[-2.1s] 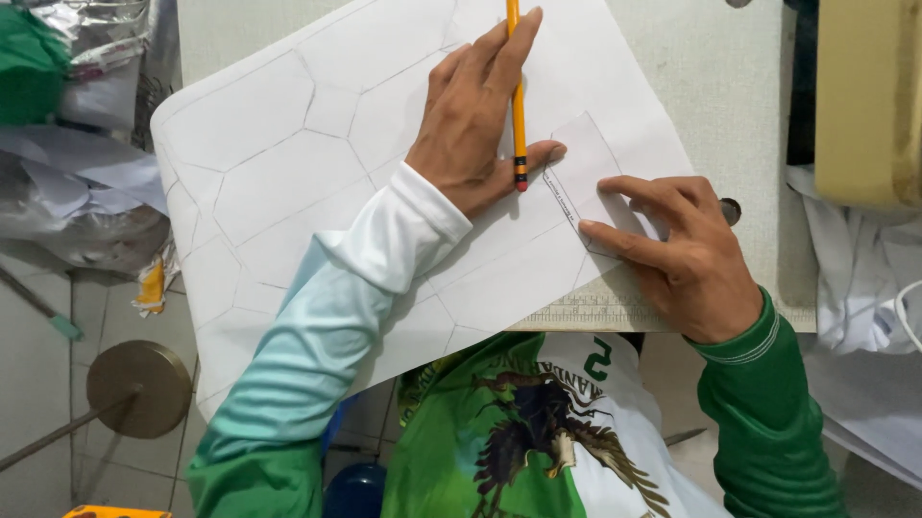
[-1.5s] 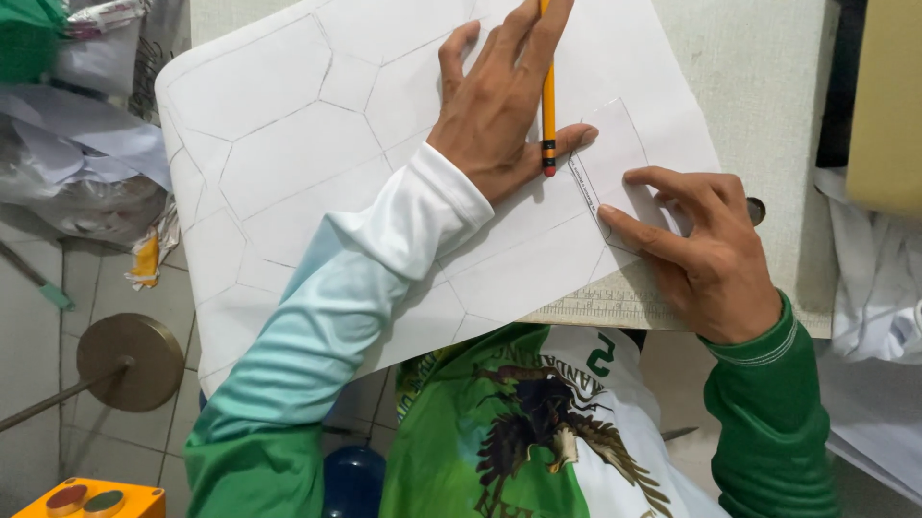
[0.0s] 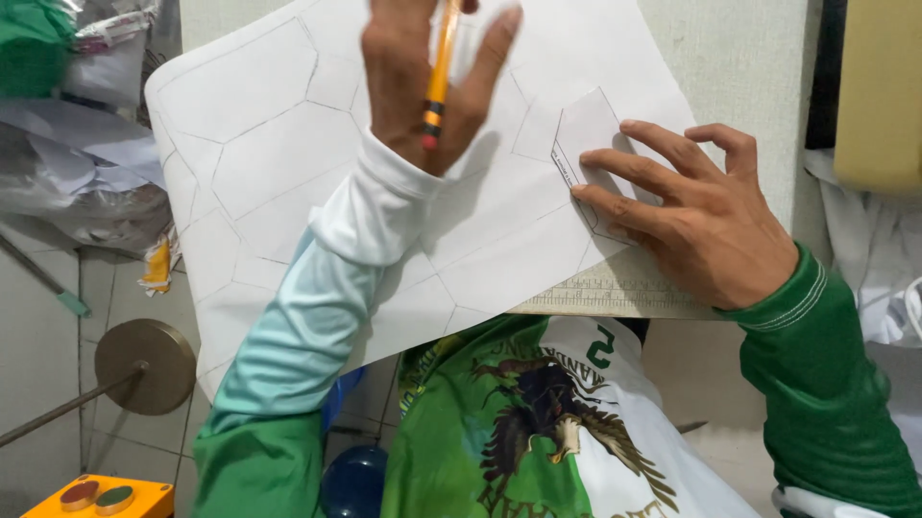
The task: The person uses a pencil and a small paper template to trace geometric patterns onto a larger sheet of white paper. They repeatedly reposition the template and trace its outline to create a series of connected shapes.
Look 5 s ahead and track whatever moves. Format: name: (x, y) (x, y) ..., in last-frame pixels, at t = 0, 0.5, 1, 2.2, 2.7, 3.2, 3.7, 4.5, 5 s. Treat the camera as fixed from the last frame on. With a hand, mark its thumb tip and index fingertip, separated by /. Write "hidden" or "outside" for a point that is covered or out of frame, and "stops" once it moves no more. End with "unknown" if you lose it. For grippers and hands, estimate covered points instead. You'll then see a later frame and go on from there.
yellow pencil: (444, 55) (584, 146) (603, 165) (707, 178) (684, 187) (702, 155) (683, 174) (708, 173) (729, 154)
small paper template: (602, 161) (604, 170) (630, 183) (632, 177) (615, 178) (617, 157) (612, 143) (643, 145) (641, 147)
large white paper sheet with traced pattern: (396, 165) (396, 165) (396, 165) (396, 165) (396, 165) (396, 165) (410, 171) (402, 155) (420, 131)
left hand: (519, 21)/(486, 10) (601, 207)/(615, 98) (607, 203)/(625, 127) (620, 204)/(614, 162) (586, 176)/(606, 153) (588, 168)/(595, 143) (587, 166)/(551, 78) (622, 193)/(618, 114) (642, 191)/(618, 110)
right hand: (611, 206)/(577, 191) (619, 198)/(631, 199) (663, 173)/(660, 139) (667, 231)/(674, 185) (648, 228)/(651, 191) (656, 192)/(668, 162) (647, 207)/(647, 172) (656, 210)/(668, 178) (671, 194)/(698, 167)

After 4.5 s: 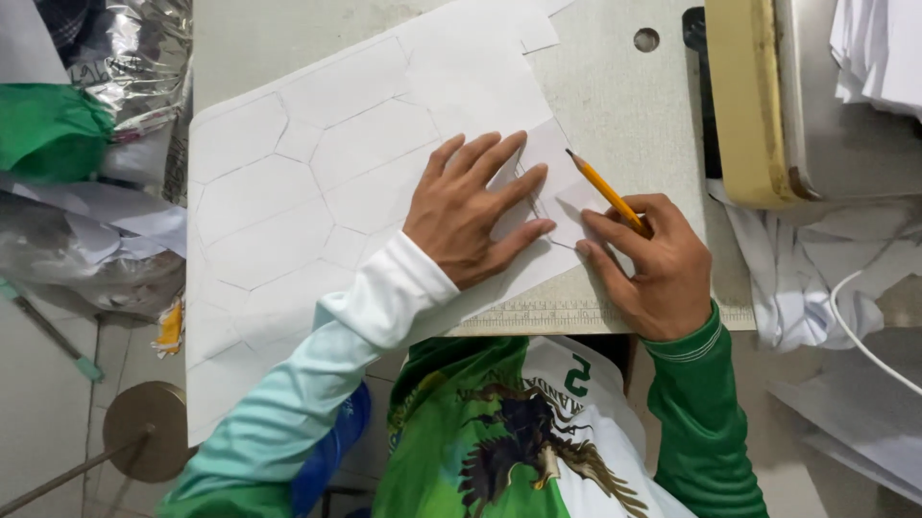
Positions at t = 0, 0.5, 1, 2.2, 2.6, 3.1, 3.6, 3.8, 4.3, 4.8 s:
yellow pencil: (619, 206) (636, 190) (635, 194) (697, 413) (691, 365) (683, 306) (519, 289) (500, 289) (536, 213) (539, 217)
small paper template: (562, 187) (561, 189) (565, 186) (597, 378) (801, 349) (590, 251) (484, 275) (481, 264) (472, 252) (466, 256)
large white paper sheet with traced pattern: (367, 209) (380, 188) (380, 188) (376, 144) (379, 172) (342, 160) (344, 181) (344, 190) (357, 194) (345, 219)
left hand: (548, 226)/(538, 164) (564, 224)/(535, 161) (565, 219)/(542, 159) (380, 147)/(396, 42) (459, 180)/(474, 106) (431, 194)/(435, 152) (456, 228)/(465, 200) (461, 278)/(475, 220) (455, 251)/(463, 226) (430, 287)/(421, 267)
right hand: (583, 239)/(589, 212) (595, 226)/(613, 202) (598, 229)/(607, 209) (635, 404)/(629, 387) (865, 365)/(845, 367) (638, 296)/(629, 282) (515, 307)/(507, 302) (504, 314)/(498, 310) (513, 249)/(509, 230) (527, 255)/(520, 233)

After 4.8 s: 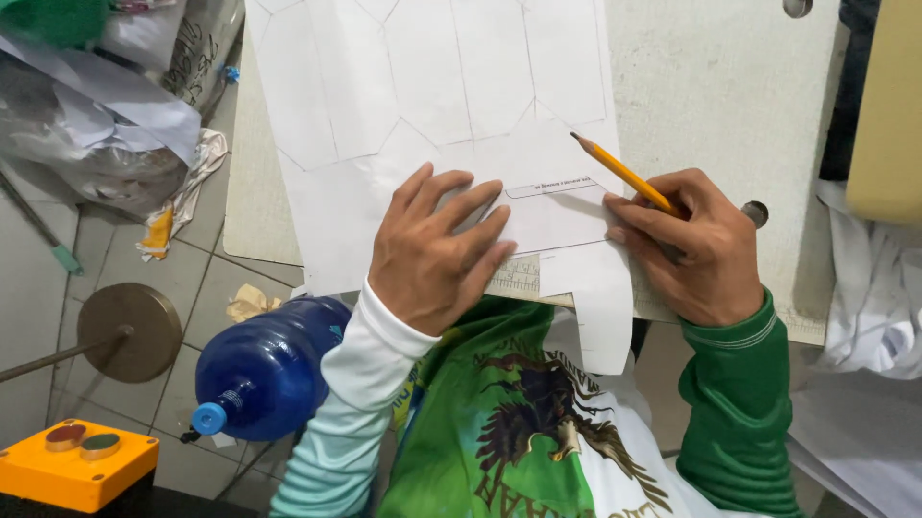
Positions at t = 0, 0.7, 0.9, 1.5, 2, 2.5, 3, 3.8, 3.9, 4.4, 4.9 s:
small paper template: (550, 214) (547, 217) (548, 216) (552, 213) (554, 214) (549, 217) (549, 219) (552, 217) (554, 215) (583, 215) (580, 210)
large white paper sheet with traced pattern: (435, 132) (435, 132) (435, 132) (435, 132) (435, 132) (435, 132) (435, 132) (435, 132) (435, 132) (455, 153) (451, 162)
left hand: (509, 241)/(502, 217) (505, 238)/(499, 217) (506, 239)/(499, 216) (507, 238)/(501, 217) (507, 237)/(500, 217) (494, 235)/(497, 220) (494, 238)/(496, 221) (492, 237)/(499, 224) (483, 233)/(503, 221) (539, 240)/(557, 234) (588, 234)/(588, 207)
right hand: (612, 226)/(613, 200) (610, 226)/(615, 202) (610, 224)/(614, 203) (626, 213)/(619, 202) (620, 217)/(620, 202) (617, 216)/(620, 205) (619, 215)/(622, 203) (620, 217)/(622, 206) (620, 214)/(621, 205) (624, 217)/(620, 205) (646, 202)/(627, 196)

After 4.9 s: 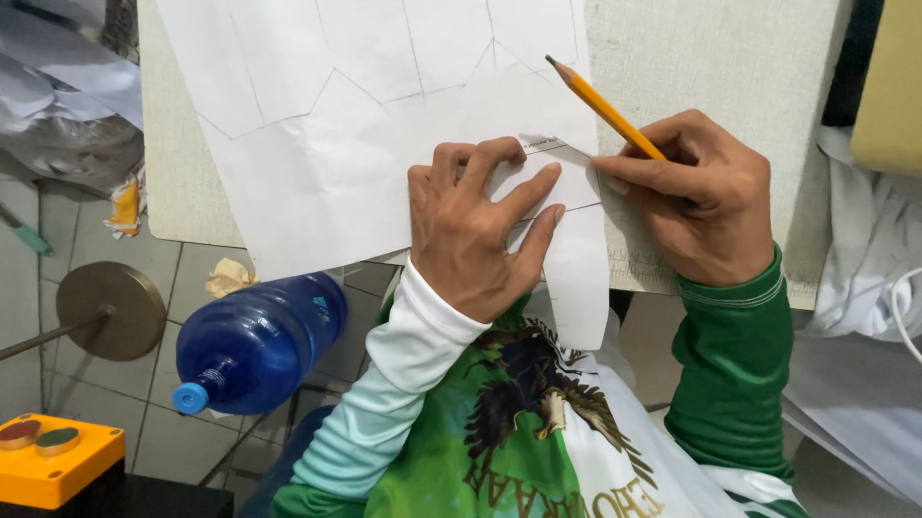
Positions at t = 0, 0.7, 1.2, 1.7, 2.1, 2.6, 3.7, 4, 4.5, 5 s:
yellow pencil: (622, 125) (625, 125) (628, 127) (627, 128) (629, 128) (626, 129) (619, 130) (618, 129) (767, 216) (685, 267)
small paper template: (547, 176) (540, 175) (540, 176) (518, 182) (520, 182) (519, 183) (536, 178) (518, 180) (510, 182) (516, 174)
left hand: (556, 204)/(555, 173) (555, 204)/(553, 170) (550, 203)/(546, 172) (480, 242)/(480, 190) (483, 239)/(481, 196) (486, 241)/(481, 212) (518, 183)/(547, 170) (549, 189)/(569, 178) (542, 185)/(567, 188) (554, 187)/(576, 178)
right hand: (623, 163)/(601, 157) (598, 175)/(597, 164) (597, 175)/(598, 165) (597, 176)/(598, 165) (598, 175)/(601, 166) (598, 175)/(601, 164) (599, 177)/(595, 165) (624, 173)/(595, 157) (714, 271)/(765, 218) (672, 260)/(658, 210)

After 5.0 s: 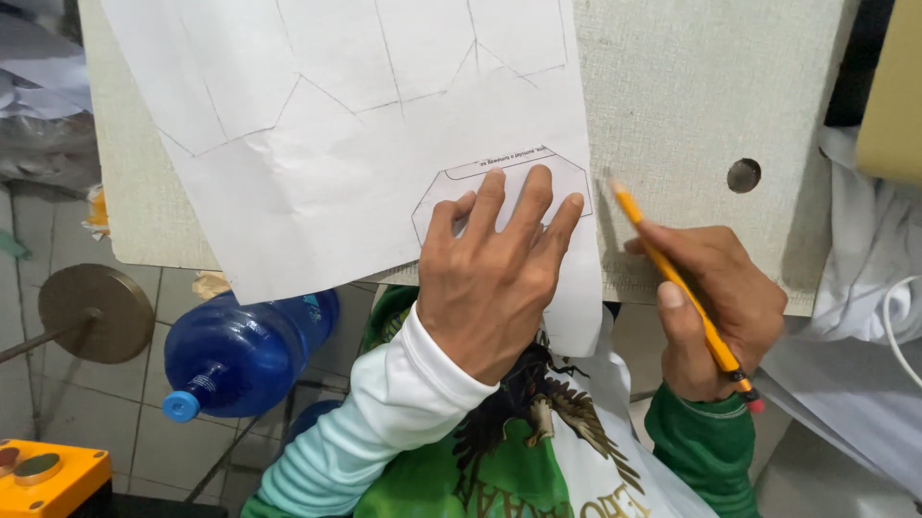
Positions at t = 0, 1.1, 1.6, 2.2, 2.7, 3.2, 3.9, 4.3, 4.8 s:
yellow pencil: (684, 292) (788, 370) (728, 195) (704, 182) (805, 207) (632, 94) (586, 116) (773, 92) (589, 113)
small paper template: (504, 194) (501, 197) (504, 196) (504, 195) (503, 200) (493, 201) (487, 205) (492, 200) (486, 204)
left hand: (546, 208)/(568, 198) (540, 212)/(558, 200) (561, 218)/(570, 196) (564, 213)/(568, 194) (556, 208)/(557, 205) (547, 228)/(554, 195) (554, 226)/(541, 193) (551, 213)/(540, 204) (539, 230)/(543, 190)
right hand: (671, 286)/(656, 229) (777, 355)/(735, 292) (645, 169)/(648, 152) (619, 160)/(620, 147) (746, 194)/(749, 167) (527, 129)/(521, 112) (499, 144)/(496, 141) (710, 88)/(701, 81) (499, 141)/(498, 131)

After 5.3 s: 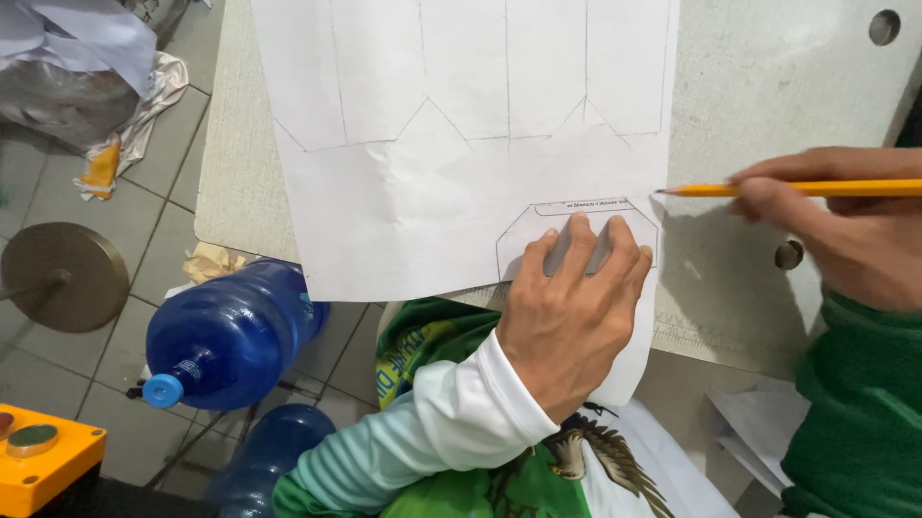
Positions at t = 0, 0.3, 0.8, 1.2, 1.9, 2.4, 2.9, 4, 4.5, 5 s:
yellow pencil: (821, 189) (789, 163) (662, 146) (617, 143) (754, 100) (676, 275) (672, 281) (538, 414) (521, 400) (750, 472)
small paper template: (576, 239) (574, 240) (574, 241) (567, 244) (571, 243) (587, 224) (579, 259) (611, 268) (615, 274) (618, 268)
left hand: (635, 257)/(622, 255) (626, 263)/(626, 248) (620, 289)/(621, 257) (618, 293)/(625, 276) (617, 289)/(612, 260) (592, 258)/(599, 248) (591, 239)/(560, 223) (597, 254)/(578, 240) (581, 264)/(586, 237) (586, 265)/(574, 231)
right hand: (749, 189)/(739, 179) (739, 150)/(729, 143) (568, 174)/(578, 167) (527, 194)/(539, 197) (776, 114)/(735, 80) (642, 246)/(650, 239) (638, 255)/(653, 248) (513, 351)/(510, 344) (503, 325)/(501, 339) (758, 447)/(709, 424)

